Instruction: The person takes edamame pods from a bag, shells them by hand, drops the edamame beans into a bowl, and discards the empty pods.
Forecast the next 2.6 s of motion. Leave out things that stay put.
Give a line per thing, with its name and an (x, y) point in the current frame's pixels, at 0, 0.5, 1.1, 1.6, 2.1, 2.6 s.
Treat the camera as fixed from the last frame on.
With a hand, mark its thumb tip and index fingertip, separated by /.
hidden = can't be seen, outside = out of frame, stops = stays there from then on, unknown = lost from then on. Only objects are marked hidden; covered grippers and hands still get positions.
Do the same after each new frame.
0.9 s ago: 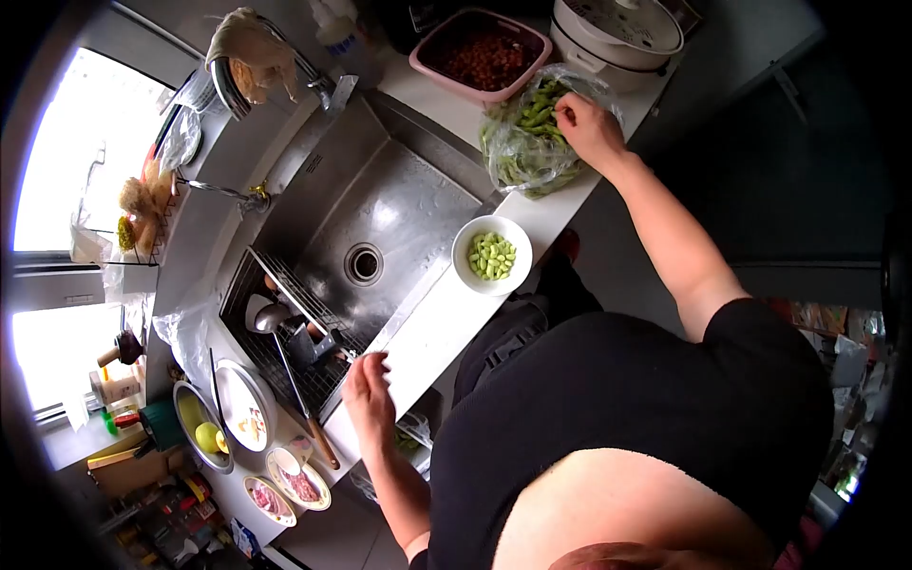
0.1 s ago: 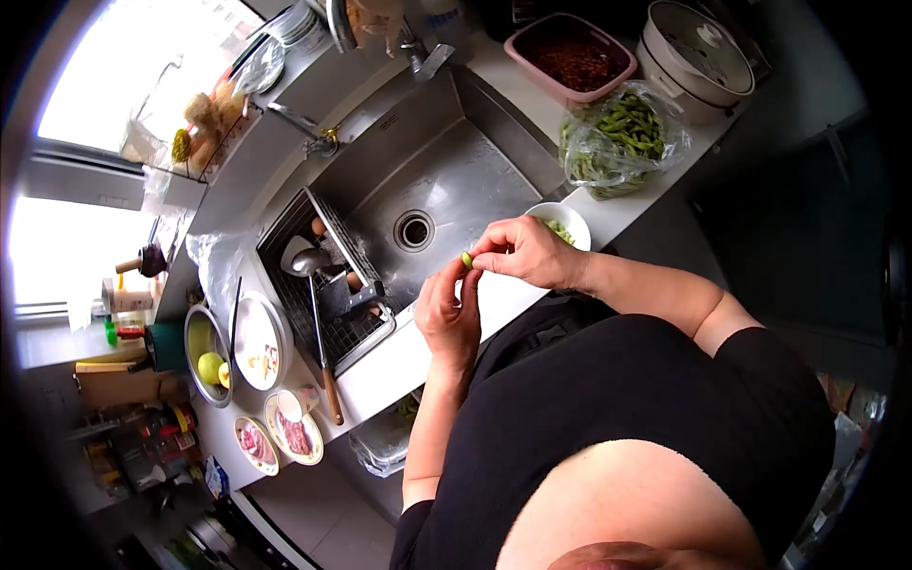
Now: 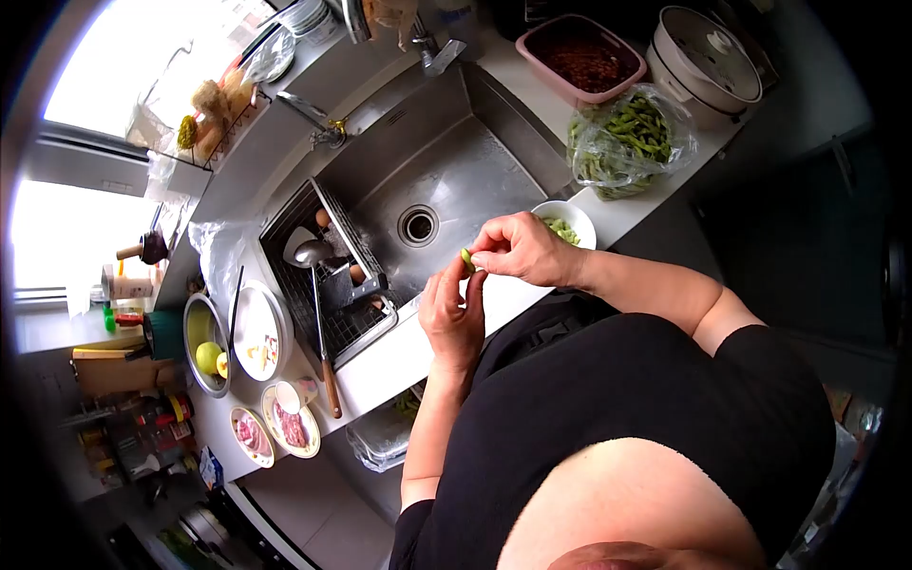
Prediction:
green edamame pod: (467, 259) (463, 261) (469, 259) (472, 271) (476, 285) (467, 288)
left hand: (478, 273)/(465, 255) (477, 273)/(463, 265) (474, 273)/(465, 265) (464, 275)/(470, 268) (475, 285)/(485, 292) (470, 282)/(482, 291)
right hand: (477, 262)/(474, 259) (472, 264)/(475, 264) (477, 268)/(482, 264) (476, 262)/(474, 250) (483, 303)/(486, 281) (472, 289)/(479, 286)

